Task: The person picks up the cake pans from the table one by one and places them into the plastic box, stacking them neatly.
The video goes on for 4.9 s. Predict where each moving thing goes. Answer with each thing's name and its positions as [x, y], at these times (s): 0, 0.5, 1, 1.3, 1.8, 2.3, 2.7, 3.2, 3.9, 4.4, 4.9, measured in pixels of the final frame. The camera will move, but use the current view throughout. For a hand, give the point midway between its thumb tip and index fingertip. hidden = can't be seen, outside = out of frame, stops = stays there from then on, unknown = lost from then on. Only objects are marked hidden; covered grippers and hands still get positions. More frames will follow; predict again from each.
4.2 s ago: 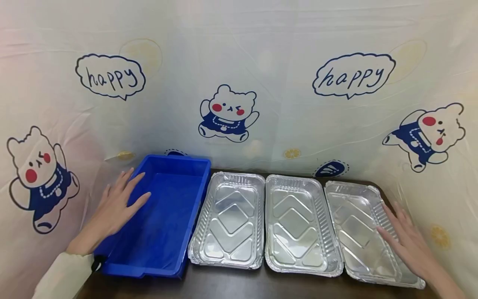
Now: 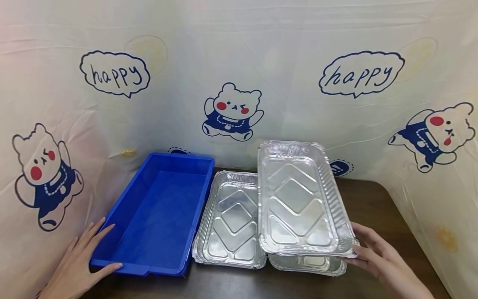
aluminum foil cake pan: [300, 199] [260, 188] [222, 190] [201, 193] [177, 194] [164, 199] [158, 203] [157, 208] [159, 208] [161, 211] [163, 212]
right hand: [345, 235] [301, 221] [258, 222] [236, 224] [208, 224] [186, 227] [173, 229] [169, 230] [167, 230] [167, 239] [163, 242]

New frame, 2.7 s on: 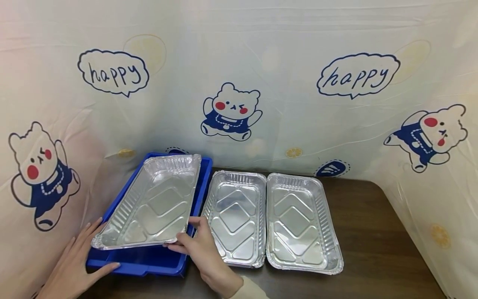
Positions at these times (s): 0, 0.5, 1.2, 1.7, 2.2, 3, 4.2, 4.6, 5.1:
aluminum foil cake pan: [156, 203] [155, 208] [157, 208] [159, 211] stops
right hand: [172, 229] [168, 230] [166, 230] [166, 238] [162, 241] [179, 241] [230, 235] [247, 233] [274, 232]

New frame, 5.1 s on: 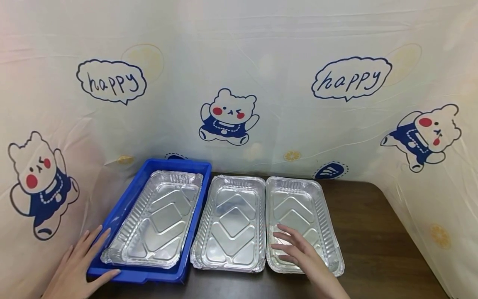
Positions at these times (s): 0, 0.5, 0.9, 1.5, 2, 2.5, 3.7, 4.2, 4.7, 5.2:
aluminum foil cake pan: [300, 225] [300, 225] [300, 225] [300, 225] [300, 225] [300, 225] [304, 225] [309, 223] [305, 218] [295, 208]
right hand: [274, 235] [298, 236] [315, 236] [336, 244] [343, 250] [339, 254] [336, 253] [342, 253] [340, 247] [330, 238]

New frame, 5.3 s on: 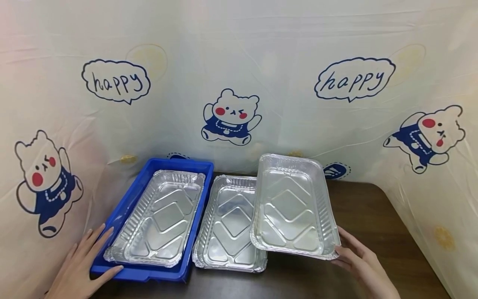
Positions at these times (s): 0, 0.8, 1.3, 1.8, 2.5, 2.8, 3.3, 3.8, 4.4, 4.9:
aluminum foil cake pan: [293, 206] [261, 198] [235, 196] [209, 194] [182, 196] [172, 199] [166, 200] [161, 205] [161, 210] [161, 211]
right hand: [329, 237] [295, 227] [265, 224] [240, 217] [204, 217] [193, 220] [183, 221] [178, 224] [174, 228] [173, 233]

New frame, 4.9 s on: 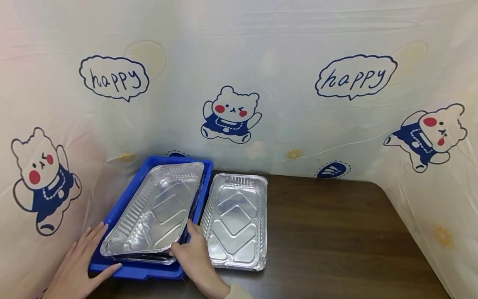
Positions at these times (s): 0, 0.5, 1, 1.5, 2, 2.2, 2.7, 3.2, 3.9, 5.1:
right hand: [172, 231] [168, 236] [176, 232] [185, 235] [207, 236] [216, 237] [239, 242] [252, 246] [263, 248] [256, 250]

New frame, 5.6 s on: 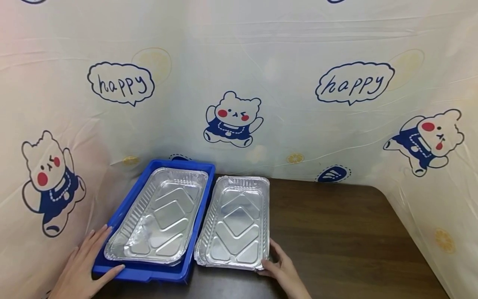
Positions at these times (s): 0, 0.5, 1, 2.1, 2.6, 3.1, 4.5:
aluminum foil cake pan: [236, 222] [239, 217] [239, 207] [190, 197] [176, 196] [164, 203] [162, 211]
right hand: [259, 251] [262, 247] [262, 237] [211, 222] [191, 220] [177, 223] [176, 234]

